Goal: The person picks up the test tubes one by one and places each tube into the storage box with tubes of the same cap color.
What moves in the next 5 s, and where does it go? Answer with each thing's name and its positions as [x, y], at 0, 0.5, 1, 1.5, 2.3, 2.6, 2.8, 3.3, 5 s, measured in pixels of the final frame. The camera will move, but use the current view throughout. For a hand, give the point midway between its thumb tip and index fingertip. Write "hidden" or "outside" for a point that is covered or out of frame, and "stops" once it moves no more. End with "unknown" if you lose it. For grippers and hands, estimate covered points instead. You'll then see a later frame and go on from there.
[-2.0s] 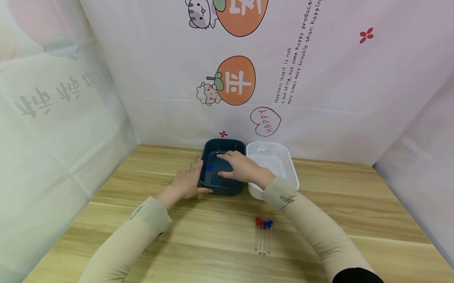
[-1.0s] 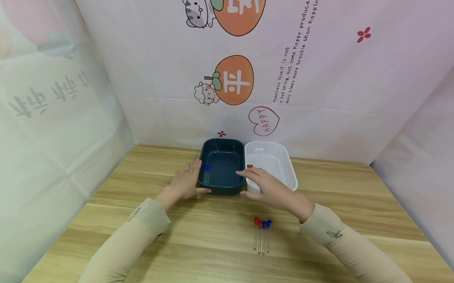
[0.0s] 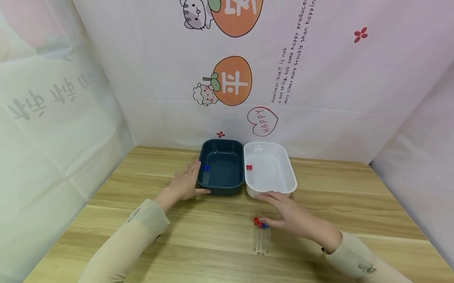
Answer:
clear test tube with blue cap: [268, 238] [268, 238] [268, 238] [268, 238] [268, 237] [269, 238] [271, 238] [273, 236] [274, 229]
right hand: [261, 208] [269, 216] [270, 223] [267, 230] [266, 234] [268, 235] [270, 234] [274, 233] [277, 227]

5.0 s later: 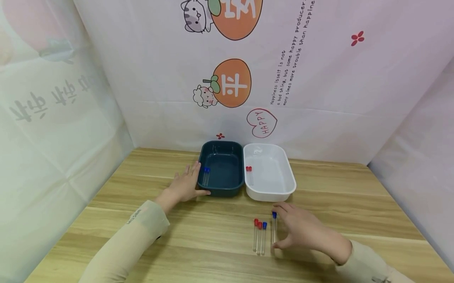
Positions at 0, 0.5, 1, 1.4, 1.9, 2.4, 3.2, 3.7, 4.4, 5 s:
clear test tube with blue cap: [274, 230] [272, 224] [265, 219] [254, 205] [246, 195] [236, 188] [227, 180] [219, 177] [215, 173] [214, 173]
right hand: [277, 227] [274, 222] [267, 215] [257, 203] [249, 194] [239, 187] [229, 180] [222, 176] [218, 172] [217, 172]

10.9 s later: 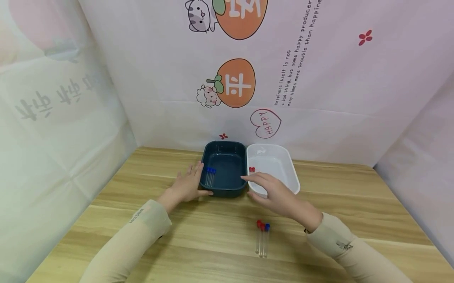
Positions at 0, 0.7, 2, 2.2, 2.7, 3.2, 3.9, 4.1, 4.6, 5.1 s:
clear test tube with blue cap: [266, 241] [266, 241] [266, 241] [266, 241] [266, 241] [267, 240] [270, 237] [269, 235] [268, 228] [261, 213]
right hand: [248, 186] [264, 208] [271, 235] [272, 237] [269, 238] [270, 238] [273, 234] [272, 232] [271, 228] [266, 212]

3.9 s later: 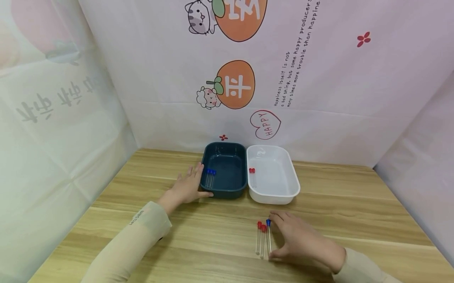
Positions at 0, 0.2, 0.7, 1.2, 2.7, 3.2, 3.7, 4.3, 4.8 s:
clear test tube with blue cap: [270, 238] [269, 236] [268, 229] [261, 214] [242, 182] [236, 172] [228, 170] [224, 168] [220, 173]
right hand: [273, 235] [272, 233] [271, 228] [265, 213] [246, 181] [240, 171] [233, 169] [228, 167] [225, 172]

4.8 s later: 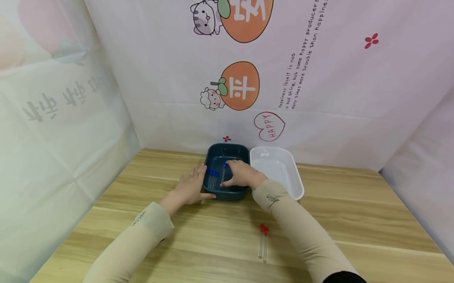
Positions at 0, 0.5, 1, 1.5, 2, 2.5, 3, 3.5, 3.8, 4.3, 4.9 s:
right hand: [228, 174] [226, 177] [225, 181] [224, 181] [224, 180] [224, 180] [223, 176] [223, 172] [223, 171] [232, 170] [250, 179]

